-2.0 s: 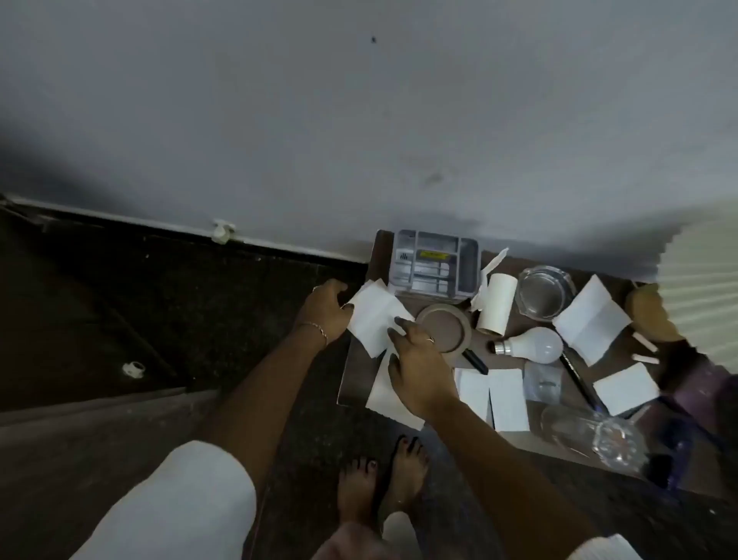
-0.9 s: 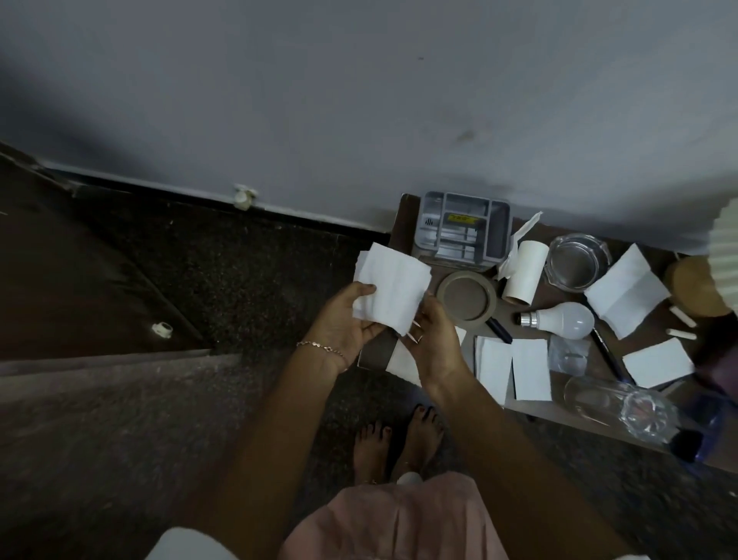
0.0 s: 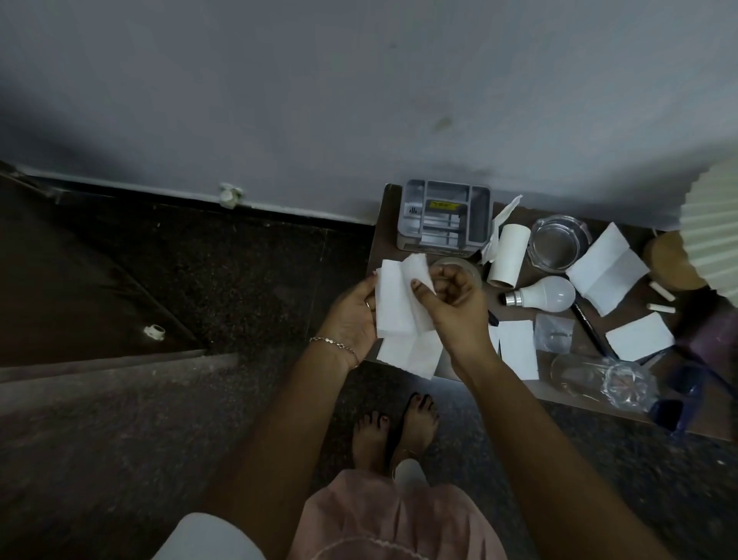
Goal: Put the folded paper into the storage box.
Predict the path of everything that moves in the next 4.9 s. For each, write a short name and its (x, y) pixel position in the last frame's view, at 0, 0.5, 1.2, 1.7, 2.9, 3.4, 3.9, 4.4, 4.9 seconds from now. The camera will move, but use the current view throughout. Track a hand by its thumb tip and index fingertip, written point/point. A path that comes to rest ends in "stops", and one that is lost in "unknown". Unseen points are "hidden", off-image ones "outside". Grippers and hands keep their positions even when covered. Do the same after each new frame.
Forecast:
white tissue paper: (404, 297) (413, 282) (458, 172) (450, 177) (448, 188) stops
white tissue paper: (411, 354) (411, 354) (411, 354) (411, 354) (415, 331) (412, 324) (439, 320) (443, 295) (448, 276)
left hand: (381, 271)/(398, 275) (407, 265)/(416, 264) (446, 171)/(446, 161) (442, 170)/(444, 163) (410, 345)/(389, 314) (411, 327)/(408, 322) (435, 326)/(436, 314) (450, 303)/(437, 290) (450, 268)/(457, 271)
right hand: (415, 281)/(425, 271) (452, 274)/(454, 256) (476, 182)/(475, 173) (470, 186)/(468, 176) (440, 358)/(452, 349) (449, 359)/(456, 342) (458, 324)/(440, 314) (466, 303)/(465, 291) (483, 287)/(463, 267)

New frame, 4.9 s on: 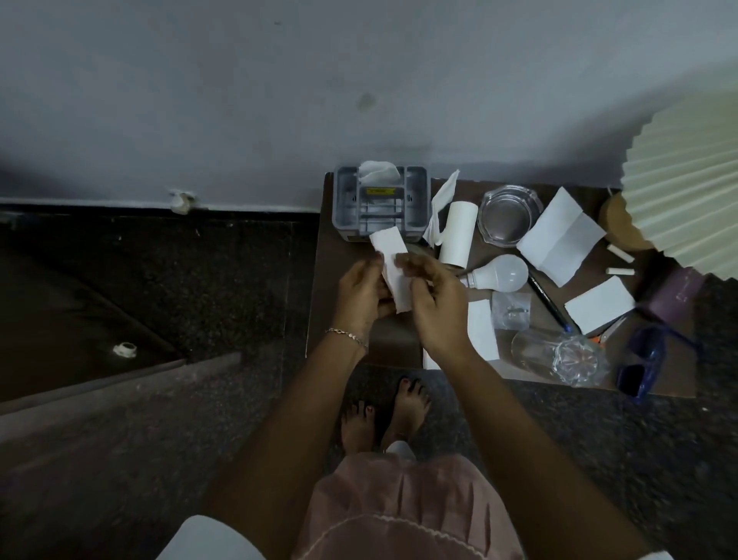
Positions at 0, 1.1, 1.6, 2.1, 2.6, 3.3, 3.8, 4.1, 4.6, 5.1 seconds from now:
white tissue paper: (393, 266) (424, 149) (397, 160) (387, 168) (378, 169) (386, 169) stops
folded white tissue paper: (430, 359) (430, 359) (430, 359) (430, 359) (430, 359) (430, 359) (440, 331) (437, 334) (430, 334) (436, 312)
left hand: (386, 260)/(396, 261) (366, 203)/(377, 162) (373, 198)/(373, 161) (373, 183)/(370, 159) (373, 183)/(369, 160) (435, 286)/(426, 264) (432, 338)/(410, 313) (445, 340)/(423, 323) (431, 324)/(426, 320) (429, 290)/(437, 299)
right hand: (416, 278)/(397, 258) (446, 158)/(443, 140) (432, 161)/(418, 148) (414, 166)/(400, 154) (410, 168)/(404, 163) (514, 300)/(511, 288) (455, 361)/(457, 334) (456, 366)/(452, 336) (458, 341)/(461, 326) (457, 297)/(443, 316)

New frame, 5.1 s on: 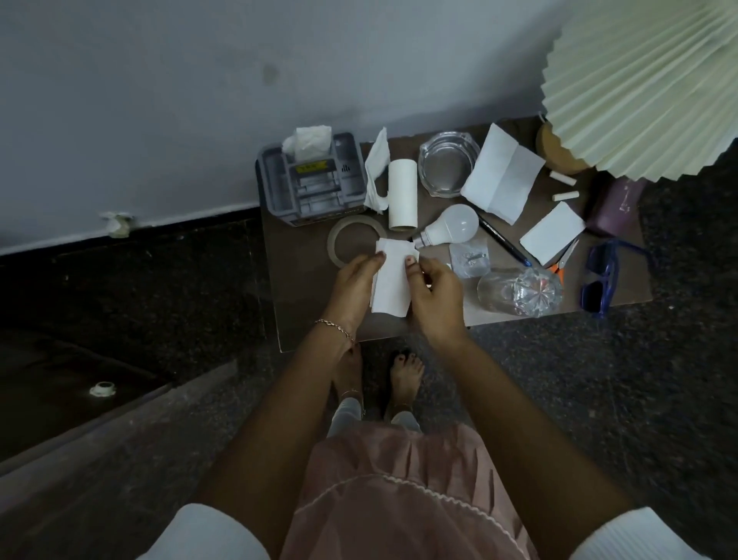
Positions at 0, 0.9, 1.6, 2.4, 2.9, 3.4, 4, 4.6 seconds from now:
folded white tissue paper: (393, 277) (307, 159) (314, 171) (312, 172) (312, 172) (312, 172) hidden hidden
folded white tissue paper: (435, 286) (435, 286) (435, 286) (435, 287) (431, 286) (360, 202) (317, 160) (317, 165)
left hand: (382, 257)/(391, 264) (285, 154)/(282, 141) (297, 168)/(280, 133) (428, 306)/(417, 292) (428, 290)/(424, 287) (349, 209)/(345, 195) (303, 165)/(295, 153) (306, 174)/(302, 167)
right hand: (411, 257)/(402, 279) (321, 156)/(322, 148) (351, 179)/(352, 155) (437, 310)/(455, 288) (433, 313)/(435, 287) (370, 214)/(375, 195) (339, 158)/(334, 144) (339, 149)/(333, 145)

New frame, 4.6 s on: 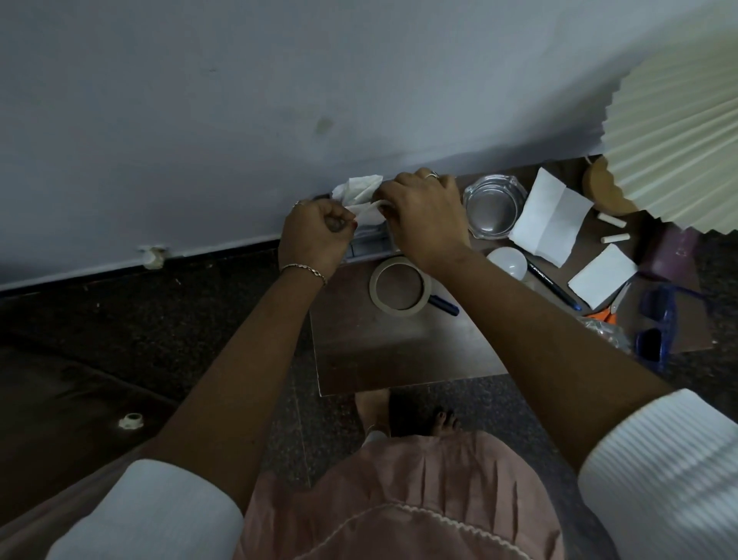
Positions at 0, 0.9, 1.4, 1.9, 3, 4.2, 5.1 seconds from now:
white tissue paper: (426, 209) (426, 209) (426, 209) (426, 209) (436, 195) (364, 239) (355, 230)
left hand: (355, 222)/(350, 215) (353, 229)/(345, 217) (355, 228)/(343, 212) (371, 207)/(368, 203) (425, 180)/(411, 183) (342, 239)/(333, 222) (341, 223)/(343, 206)
right hand: (392, 199)/(384, 194) (377, 189)/(365, 189) (385, 219)/(373, 196) (452, 258)/(463, 228) (474, 208)/(488, 181) (398, 253)/(400, 224) (381, 242)/(381, 226)

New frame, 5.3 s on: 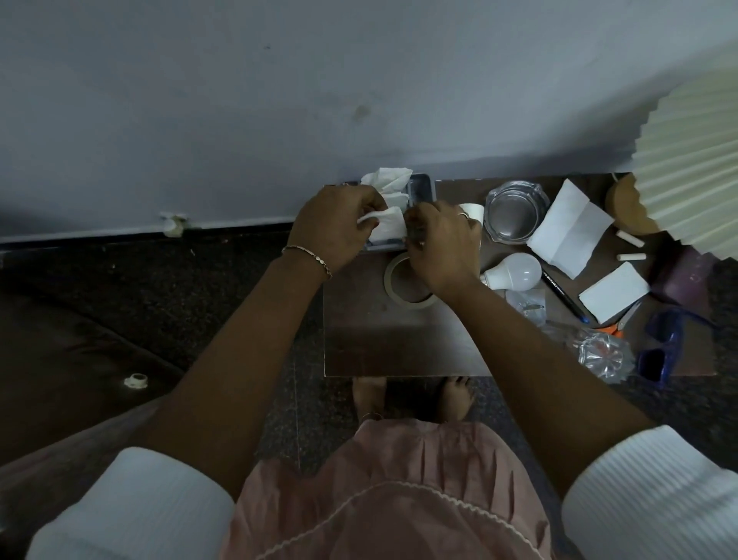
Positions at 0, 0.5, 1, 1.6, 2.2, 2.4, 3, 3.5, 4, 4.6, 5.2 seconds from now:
folded white tissue paper: (613, 291) (613, 291) (613, 291) (609, 292) (600, 288) (603, 280) (598, 277) (478, 240) (391, 221) (393, 231) (386, 226)
left hand: (375, 219)/(382, 203) (421, 222)/(428, 207) (610, 278)/(603, 259) (607, 291)/(594, 278) (602, 290)/(582, 286) (615, 286)/(606, 284) (623, 276)/(604, 263) (479, 229)/(470, 219) (383, 221)/(380, 210) (380, 229)/(374, 216) (532, 229)/(530, 230)
right hand: (411, 237)/(412, 216) (442, 249)/(448, 218) (643, 302)/(644, 279) (632, 339)/(629, 306) (619, 331)/(616, 293) (649, 311)/(656, 290) (614, 283)/(618, 279) (492, 247)/(497, 239) (414, 227)/(414, 219) (417, 237)/(414, 219) (571, 251)/(575, 237)

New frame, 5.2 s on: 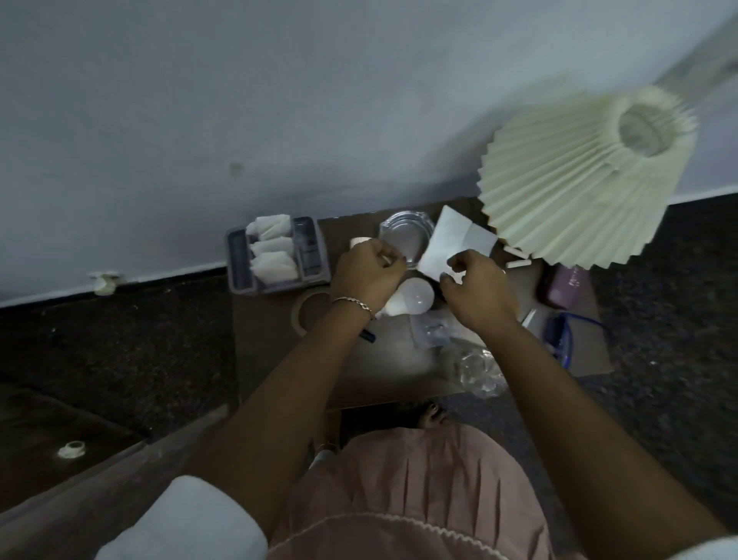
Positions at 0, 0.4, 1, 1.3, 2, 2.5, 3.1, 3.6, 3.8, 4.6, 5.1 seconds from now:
large creased white tissue paper: (457, 242) (455, 250) (446, 248) (422, 241) (318, 281) (302, 289) (326, 286) (309, 251) (304, 253) (280, 270) (284, 264)
left hand: (402, 257)/(402, 258) (439, 266)/(416, 262) (443, 244)/(442, 250) (404, 240)/(419, 225) (309, 271)/(315, 275) (277, 308)/(270, 298) (252, 306)/(261, 273) (242, 300)/(261, 260) (243, 301)/(262, 261) (261, 296)/(255, 262) (257, 274)/(254, 262)
right hand: (445, 273)/(452, 259) (463, 300)/(468, 279) (474, 295)/(473, 277) (450, 282)/(438, 265) (319, 281)/(319, 271) (292, 304)/(301, 276) (312, 291)/(310, 281) (298, 266)/(309, 247) (294, 267)/(308, 247) (294, 271)/(290, 261) (302, 269)/(296, 255)

